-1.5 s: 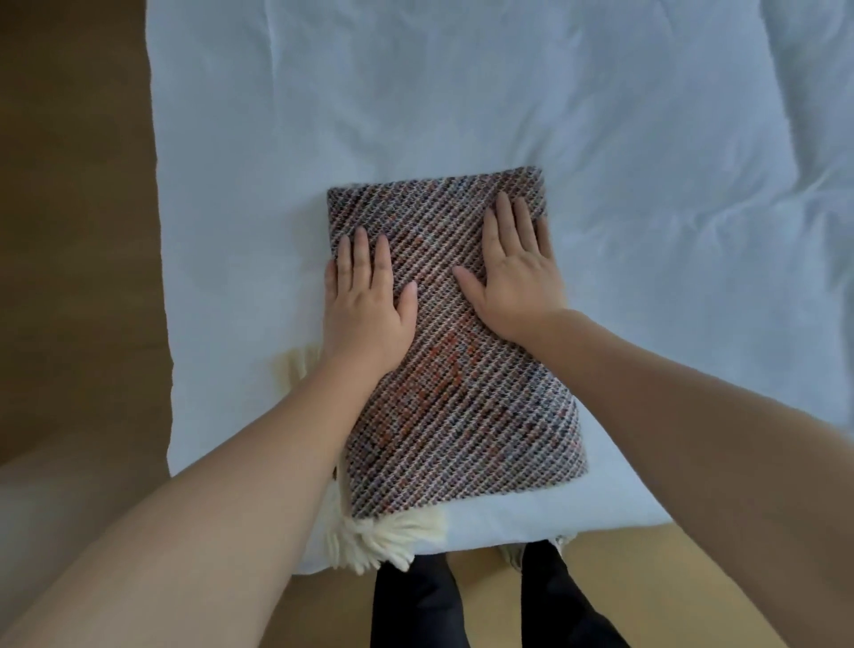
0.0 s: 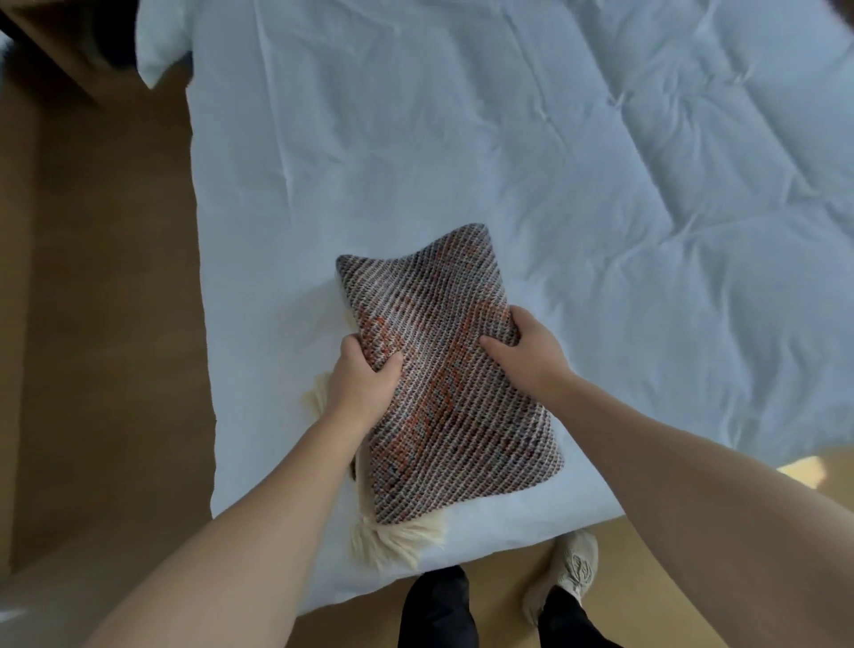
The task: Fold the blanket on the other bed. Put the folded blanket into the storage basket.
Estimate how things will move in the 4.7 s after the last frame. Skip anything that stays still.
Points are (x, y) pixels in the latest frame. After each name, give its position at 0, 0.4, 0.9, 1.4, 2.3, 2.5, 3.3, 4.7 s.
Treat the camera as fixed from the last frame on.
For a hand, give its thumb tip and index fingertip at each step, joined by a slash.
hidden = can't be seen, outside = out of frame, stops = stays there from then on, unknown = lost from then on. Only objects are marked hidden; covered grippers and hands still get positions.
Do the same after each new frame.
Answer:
folded woven blanket with cream tassels: (447, 377) (695, 285) hidden hidden hidden hidden outside outside
left hand: (398, 351)/(374, 342) (659, 183)/(621, 150) unknown
right hand: (483, 335)/(493, 314) outside unknown

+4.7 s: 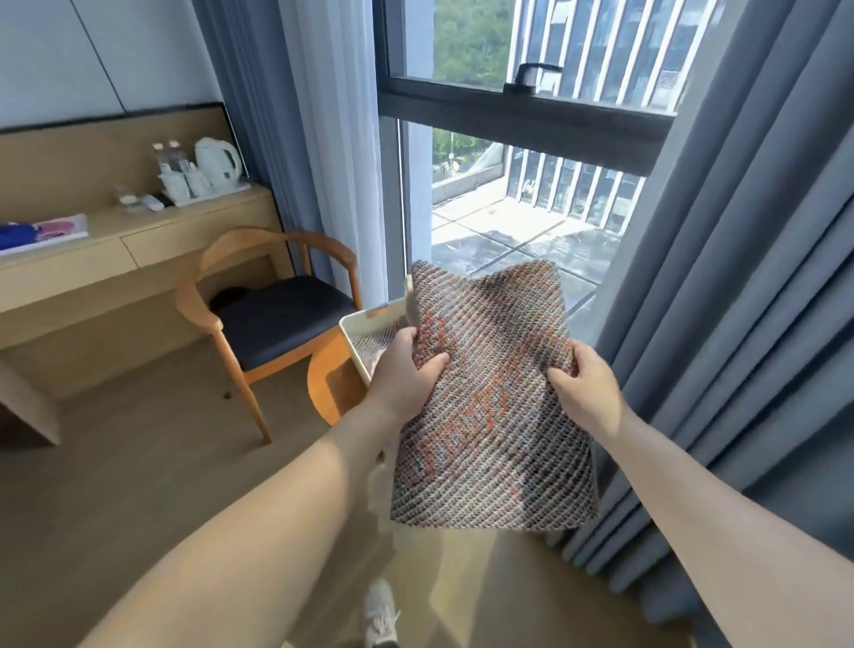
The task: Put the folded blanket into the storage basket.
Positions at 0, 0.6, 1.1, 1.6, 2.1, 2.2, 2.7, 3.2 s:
folded woven blanket with cream tassels: (492, 394) (443, 270) (414, 314) (407, 352) (402, 356) (402, 360) (400, 353) (400, 353)
left hand: (449, 350)/(428, 329) (411, 243)/(400, 237) (383, 302)/(372, 303) (371, 343)/(359, 345) (386, 340)/(368, 332) (385, 343)/(367, 336) (410, 363)/(392, 347) (406, 354)/(390, 341)
right hand: (551, 366)/(543, 350) (476, 253)/(477, 244) (435, 286)/(432, 276) (429, 325)/(431, 316) (407, 337)/(408, 326) (411, 343)/(413, 332) (423, 354)/(429, 348) (423, 358)/(422, 347)

